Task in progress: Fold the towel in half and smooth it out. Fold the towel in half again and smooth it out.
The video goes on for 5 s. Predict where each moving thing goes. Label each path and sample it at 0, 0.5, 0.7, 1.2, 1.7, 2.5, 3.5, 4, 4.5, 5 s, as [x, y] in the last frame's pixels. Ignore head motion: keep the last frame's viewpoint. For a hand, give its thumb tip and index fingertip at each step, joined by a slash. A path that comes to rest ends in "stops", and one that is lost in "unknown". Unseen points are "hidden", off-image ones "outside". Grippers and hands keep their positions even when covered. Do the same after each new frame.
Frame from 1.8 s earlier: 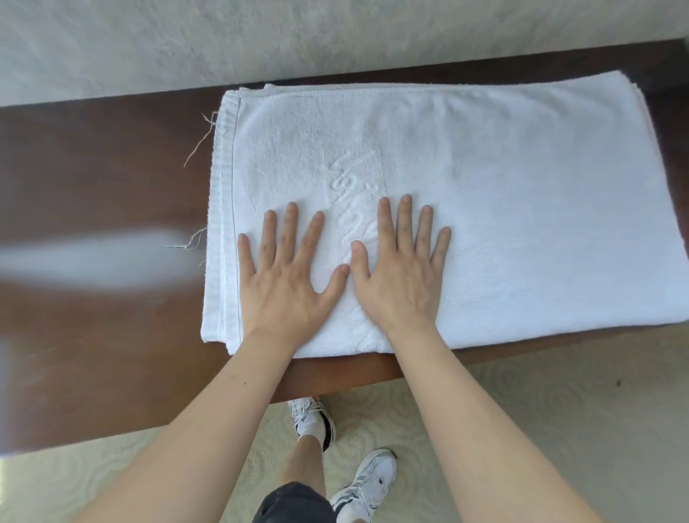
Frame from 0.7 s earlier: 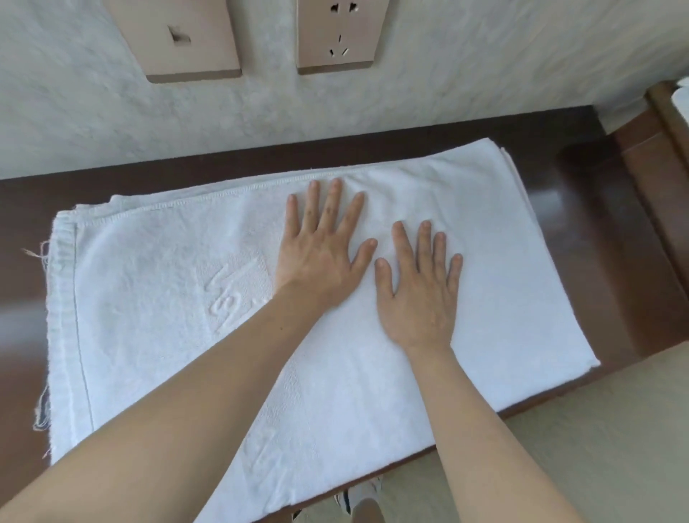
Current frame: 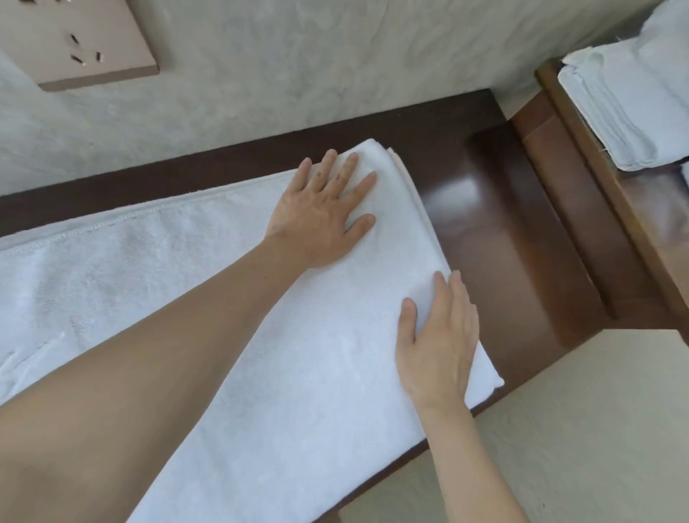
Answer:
white towel with embossed lettering: [215, 340] [240, 334] [214, 345] [163, 389] [159, 391] [156, 385] [109, 392] [97, 391] [103, 407] [98, 409]
left hand: [372, 211]/[373, 165] [440, 211]/[419, 214] [411, 187]/[388, 218] [143, 219]/[143, 207] outside outside outside outside outside outside
right hand: [414, 300]/[440, 276] [445, 277]/[454, 316] [393, 283]/[416, 328] [107, 433]/[175, 476] outside outside outside outside outside outside

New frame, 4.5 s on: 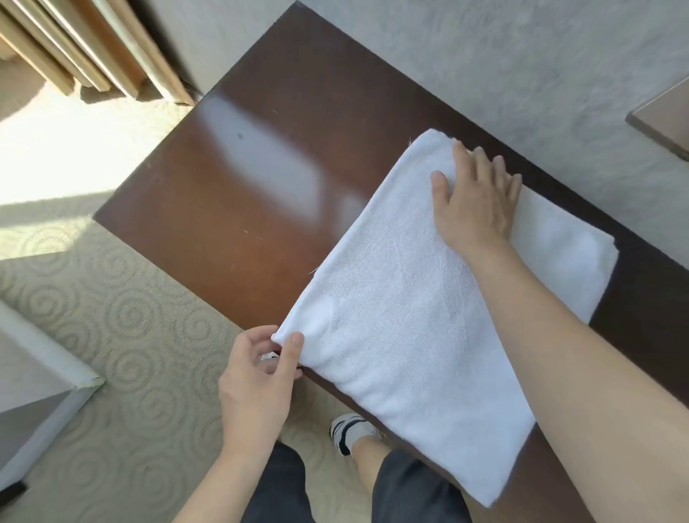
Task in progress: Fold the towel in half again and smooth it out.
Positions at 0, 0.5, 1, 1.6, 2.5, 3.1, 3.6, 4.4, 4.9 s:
white towel with embossed lettering: [447, 307] [449, 307] [480, 306] [492, 293] [493, 292] [482, 310] [476, 306] [476, 306] [494, 292]
left hand: [296, 330]/[280, 328] [344, 315]/[329, 327] [400, 206]/[382, 232] [474, 158]/[464, 150] [398, 250]/[381, 246] [399, 267]/[384, 214] [476, 316]/[498, 269] [393, 380]/[425, 350] [443, 352]/[453, 325]
right hand: [440, 173]/[462, 144] [492, 175]/[515, 171] [603, 255]/[612, 270] [606, 331]/[667, 334] [630, 400]/[619, 416] [575, 379]/[607, 383] [527, 318]/[565, 303] [409, 393]/[445, 352] [453, 369]/[475, 367]

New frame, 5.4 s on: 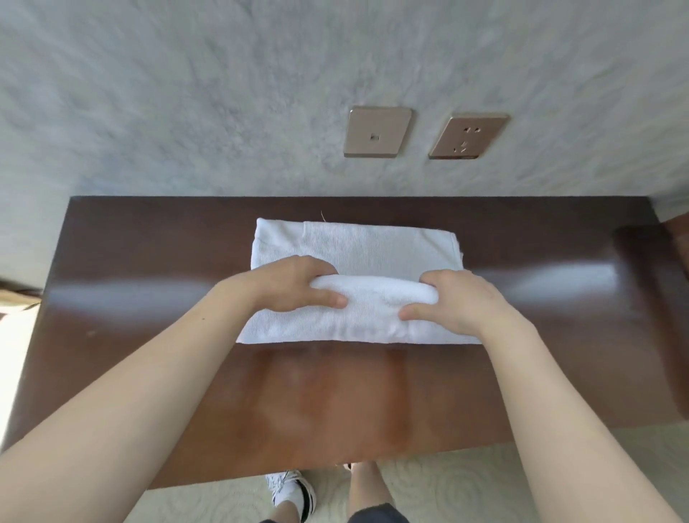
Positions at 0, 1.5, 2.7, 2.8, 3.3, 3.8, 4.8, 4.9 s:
white towel with embossed lettering: [361, 286] [366, 244] [371, 239] [371, 239] [371, 239] [368, 242] [359, 246] [358, 251]
left hand: [350, 298]/[332, 298] [284, 214]/[282, 229] [386, 221]/[374, 197] [386, 220]/[372, 193] [312, 213]/[288, 193] [294, 214]/[293, 205] [280, 214]/[281, 209] [276, 224]/[277, 218]
right hand: [396, 311]/[435, 305] [400, 202]/[433, 219] [391, 222]/[393, 210] [391, 222]/[392, 201] [438, 213]/[435, 202] [438, 204]/[433, 202] [445, 230]/[464, 218] [446, 240]/[464, 229]

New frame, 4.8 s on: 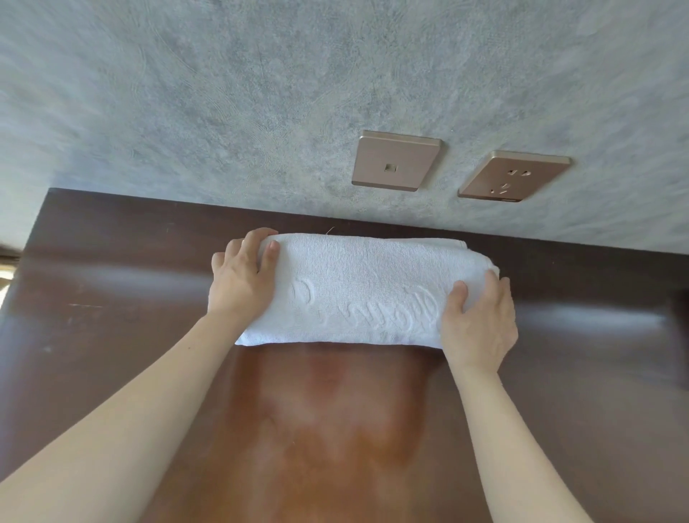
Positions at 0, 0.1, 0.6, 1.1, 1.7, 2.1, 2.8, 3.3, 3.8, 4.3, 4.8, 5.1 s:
white towel with embossed lettering: [357, 291] [355, 298] [318, 338] [262, 372] [202, 370] [202, 369] [204, 364] [184, 375] [80, 207] [140, 265] [166, 258] [164, 253]
left hand: [269, 241]/[274, 232] [263, 253]/[268, 243] [220, 371]/[217, 359] [235, 459]/[204, 480] [204, 403]/[202, 419] [203, 363]/[191, 363] [171, 300]/[174, 292] [144, 352]/[147, 303] [33, 223]/outside [115, 276]/[115, 239] [159, 227]/[164, 200] [159, 209]/[142, 209]
right hand: [465, 284]/[491, 270] [465, 296]/[489, 283] [327, 307]/[392, 285] [254, 348]/[319, 298] [222, 350]/[262, 303] [220, 351]/[267, 308] [242, 346]/[280, 317] [218, 390]/[259, 349] [181, 247]/[185, 188] [172, 296]/[201, 250] [232, 236]/[261, 215] [250, 220]/[266, 219]

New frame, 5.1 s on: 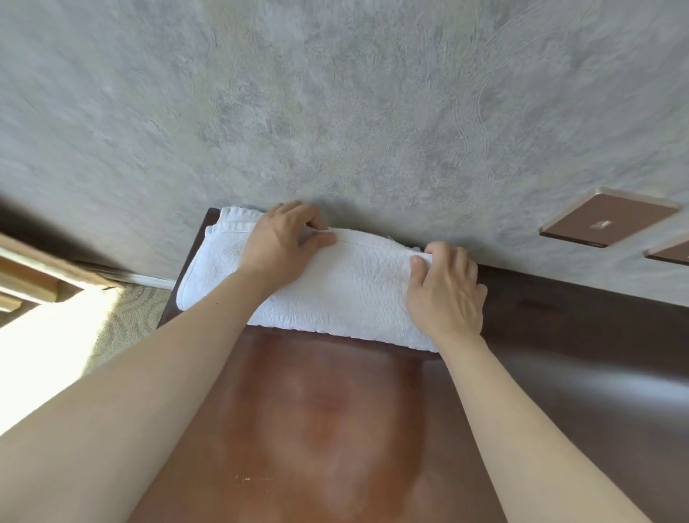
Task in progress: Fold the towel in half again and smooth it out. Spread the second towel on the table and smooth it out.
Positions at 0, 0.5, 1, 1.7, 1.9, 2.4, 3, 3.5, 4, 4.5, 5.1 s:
left hand: [330, 238]/[316, 237] [341, 229]/[329, 230] [303, 253]/[301, 228] [299, 258]/[295, 223] [301, 254]/[295, 219] [302, 261]/[295, 219] [312, 263]/[311, 233] [286, 265]/[278, 226] [449, 408]/[430, 360] outside unknown
right hand: [419, 258]/[426, 258] [429, 252]/[430, 254] [429, 253]/[433, 250] [392, 271]/[414, 254] [390, 257]/[410, 246] [396, 273]/[416, 246] [403, 268]/[415, 243] [429, 286]/[442, 258] [563, 434]/[574, 381] outside unknown

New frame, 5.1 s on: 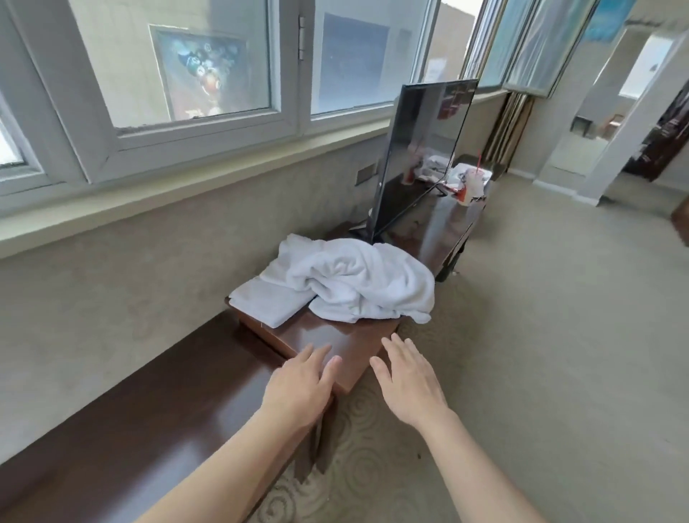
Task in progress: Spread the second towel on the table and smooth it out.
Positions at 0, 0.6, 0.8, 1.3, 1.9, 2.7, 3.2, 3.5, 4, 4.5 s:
white towel: [344, 270] [344, 270] [344, 270] [348, 265] [329, 250] [93, 446] outside [14, 408] outside outside
left hand: [336, 356]/[331, 343] [341, 285]/[338, 280] [343, 270]/[338, 261] [335, 255]/[324, 264] [308, 235]/[289, 249] outside outside outside outside outside
right hand: [376, 355]/[386, 334] [374, 288]/[383, 281] [376, 270]/[383, 264] [368, 251]/[375, 262] [352, 220]/[350, 238] [116, 322]/[144, 348] [3, 353]/[43, 373] [60, 303]/[89, 325] [2, 432]/[28, 453] outside

